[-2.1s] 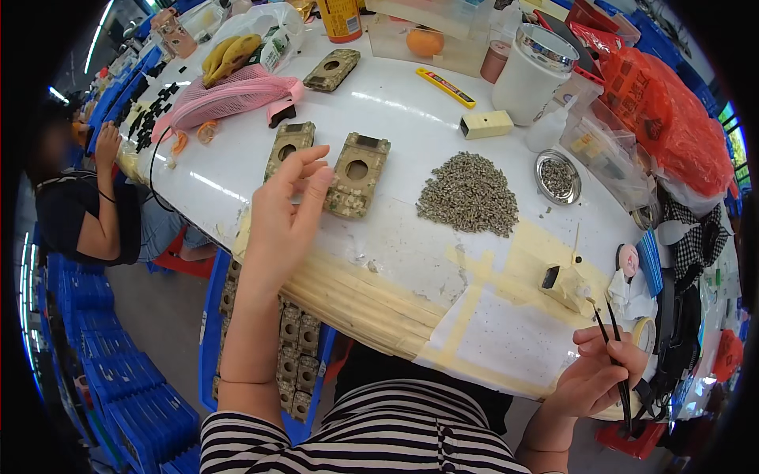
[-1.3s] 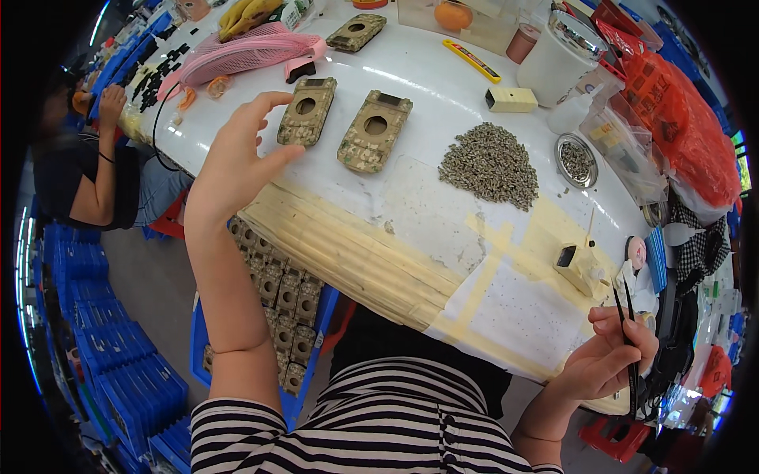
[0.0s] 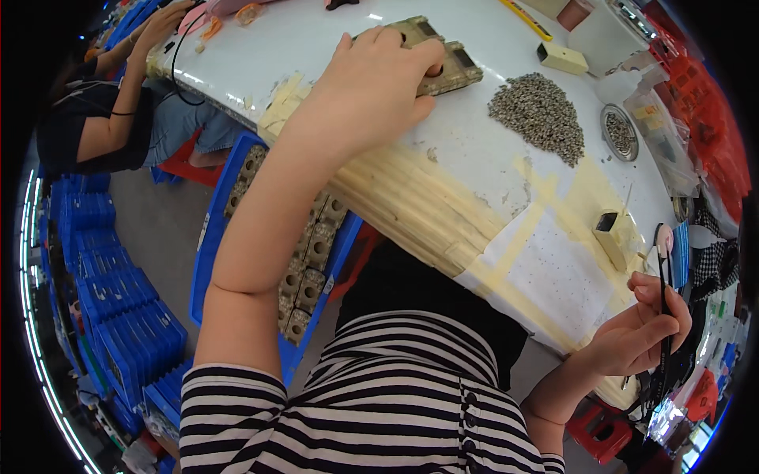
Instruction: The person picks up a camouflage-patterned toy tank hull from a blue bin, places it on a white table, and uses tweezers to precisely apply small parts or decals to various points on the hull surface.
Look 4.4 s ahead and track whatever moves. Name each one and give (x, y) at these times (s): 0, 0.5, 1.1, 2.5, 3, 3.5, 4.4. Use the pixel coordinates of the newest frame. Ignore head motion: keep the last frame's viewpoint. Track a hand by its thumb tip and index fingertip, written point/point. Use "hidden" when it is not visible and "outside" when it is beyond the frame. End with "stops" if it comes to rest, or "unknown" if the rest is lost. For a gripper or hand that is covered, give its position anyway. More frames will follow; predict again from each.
camouflage toy tank hull: (406, 34) (199, 155) (256, 341) hidden hidden hidden hidden
camouflage toy tank hull: (446, 69) (207, 162) (261, 348) hidden hidden hidden hidden
camouflage toy tank hull: outside outside outside outside outside (519, 8) (602, 207)
black tweezers: (665, 310) (680, 310) (691, 328) (659, 357) (651, 372) (663, 383) (640, 297)
left hand: (427, 89)/(420, 62) (210, 177)/(197, 180) (245, 316)/(256, 326) (355, 7)/outside outside (512, 15)/outside (600, 147)/(615, 166)
right hand: (674, 334)/(670, 285) (687, 340)/(686, 288) (689, 352)/(689, 306) (660, 383)/(660, 333) (656, 375)/(649, 352) (672, 375)/(668, 343) (633, 264)/(649, 261)

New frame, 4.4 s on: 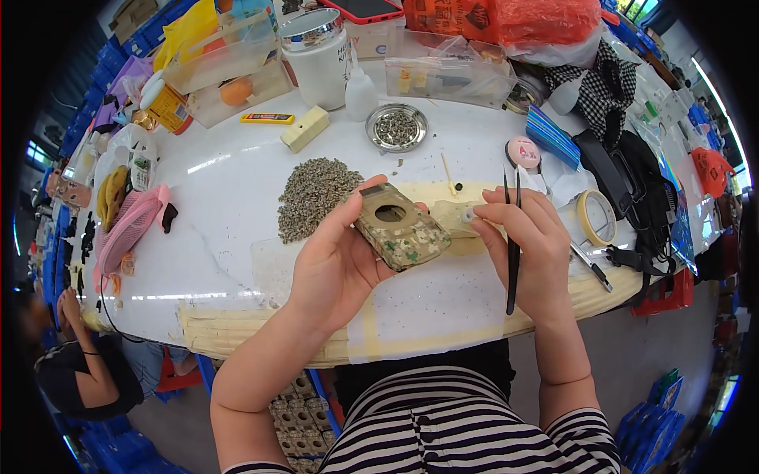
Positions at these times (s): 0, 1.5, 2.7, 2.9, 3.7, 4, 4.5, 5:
camouflage toy tank hull: (400, 226) (411, 239) (372, 206) (373, 206) (366, 212) (368, 210) stops
black tweezers: (514, 243) (536, 261) (477, 324) (461, 317) (445, 300) (442, 300) (443, 300) (455, 305)
thin wooden-handled glue applicator: (478, 216) (486, 241) (479, 217) stops
left hand: (349, 194)/(389, 178) (366, 201)/(401, 186) (315, 183)/(356, 164) (315, 185)/(357, 166) (313, 188)/(343, 183) (310, 180)/(341, 175) (307, 172)/(343, 163) (312, 178)/(350, 167)
right hand: (483, 224)/(491, 209) (487, 242)/(492, 229) (437, 341)/(441, 313) (426, 332)/(425, 307) (404, 309)/(409, 296) (402, 308)/(407, 298) (402, 309)/(407, 299) (415, 316)/(422, 303)

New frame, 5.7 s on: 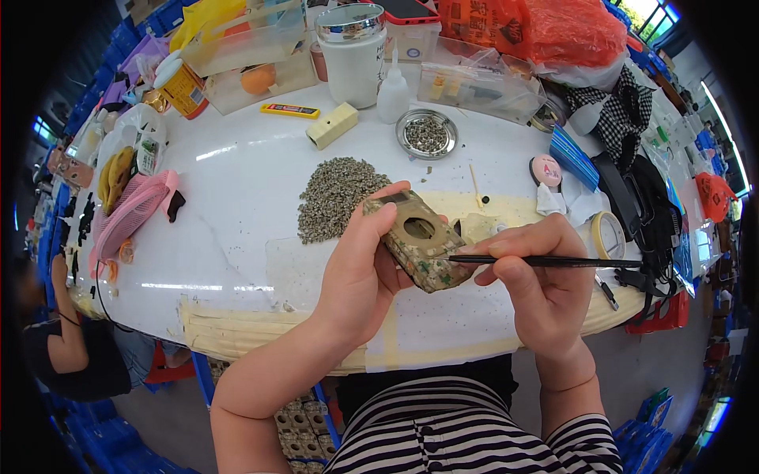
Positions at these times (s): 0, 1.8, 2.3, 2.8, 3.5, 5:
black tweezers: (543, 261) (536, 260) (535, 262) (533, 263) (560, 265) (538, 279)
thin wooden-handled glue applicator: (512, 232) (512, 232) (512, 232) (512, 232) (512, 232) (481, 264)
right hand: (490, 264)/(492, 256) (478, 267)/(484, 253) (478, 267)/(484, 253) (476, 268)/(482, 255) (528, 237)/(538, 222) (487, 262)/(494, 253)

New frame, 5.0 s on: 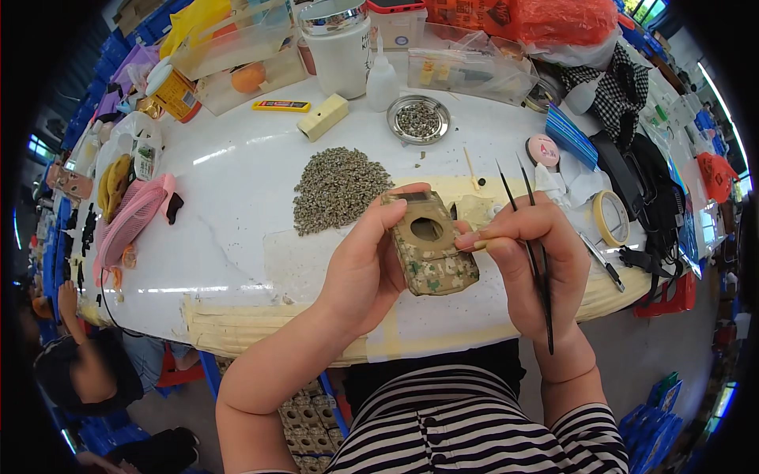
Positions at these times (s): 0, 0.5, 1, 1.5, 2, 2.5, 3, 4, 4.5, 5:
camouflage toy tank hull: hidden (417, 233) (400, 228) (393, 224) (391, 227) (393, 227) (394, 227) (410, 230) (415, 231) (417, 232)
black tweezers: (536, 258) (577, 238) (579, 263) (551, 291) (550, 281) (548, 283) (549, 283) (589, 269) (533, 230) (526, 234)
thin wooden-handled glue applicator: (477, 245) (539, 203) (508, 211) stops
right hand: (483, 243)/(489, 234) (548, 201)/(556, 200) (546, 257)/(567, 199) (518, 292)/(519, 278) (513, 273)/(519, 273) (509, 274)/(515, 274) (509, 275)/(514, 274) (544, 271)/(551, 252) (451, 254)/(461, 235) (445, 255)/(455, 240)

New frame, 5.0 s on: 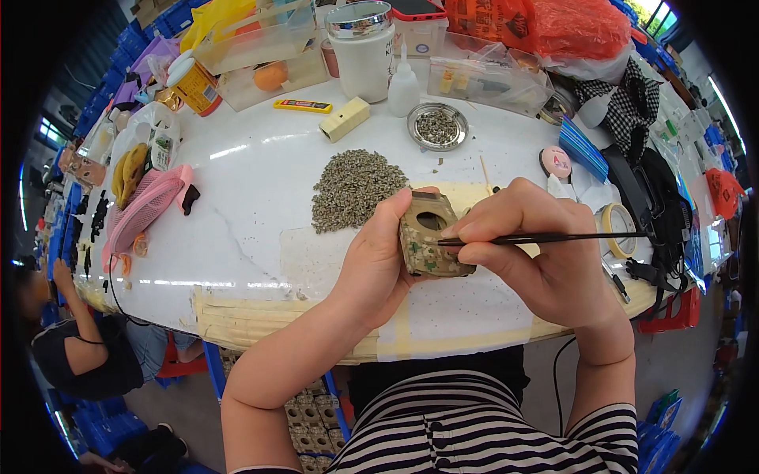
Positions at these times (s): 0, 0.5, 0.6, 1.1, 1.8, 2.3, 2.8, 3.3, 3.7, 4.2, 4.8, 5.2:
camouflage toy tank hull: (433, 235) (433, 234) (432, 235) (433, 234) (427, 233) (425, 233) (432, 242) (431, 241) (430, 240) (416, 229) (409, 228) (409, 229)
black tweezers: (540, 238) (539, 239) (538, 239) (539, 239) (592, 256) (561, 252) (546, 258) (543, 257) (589, 250) (574, 261) (543, 304) (537, 304)
thin wooden-handled glue applicator: (521, 219) (521, 219) (521, 219) (521, 219) (521, 219) (524, 220) (492, 241) (485, 239) (543, 214) (522, 219) stops
right hand: (463, 256)/(473, 241) (464, 263)/(470, 245) (464, 262)/(471, 245) (463, 261)/(470, 243) (553, 229)/(558, 221) (532, 227)/(540, 214) (491, 245)/(496, 231) (484, 242)/(490, 234) (554, 213)/(556, 211) (543, 245)/(559, 199) (503, 302)/(507, 293) (498, 300)/(500, 294)

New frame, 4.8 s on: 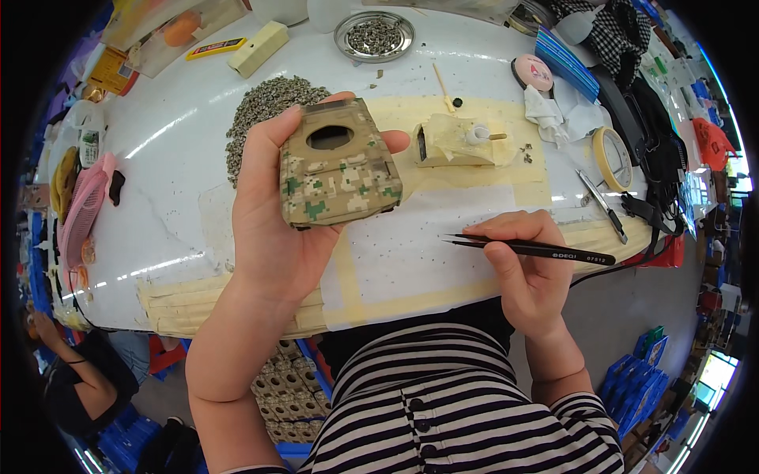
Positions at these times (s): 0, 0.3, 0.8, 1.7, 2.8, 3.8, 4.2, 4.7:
camouflage toy tank hull: (337, 162) (338, 164) (341, 165) (343, 161) hidden (349, 160) (347, 163) (371, 173)
black tweezers: (531, 249) (524, 249) (523, 249) (471, 328) (471, 334) (471, 332) (573, 293) (552, 167)
right hand: (478, 247)/(482, 235) (472, 244)/(474, 237) (470, 246)/(473, 237) (433, 333)/(449, 314) (430, 330)/(448, 314) (432, 329)/(449, 311) (515, 314)/(537, 279) (455, 197)/(447, 163)

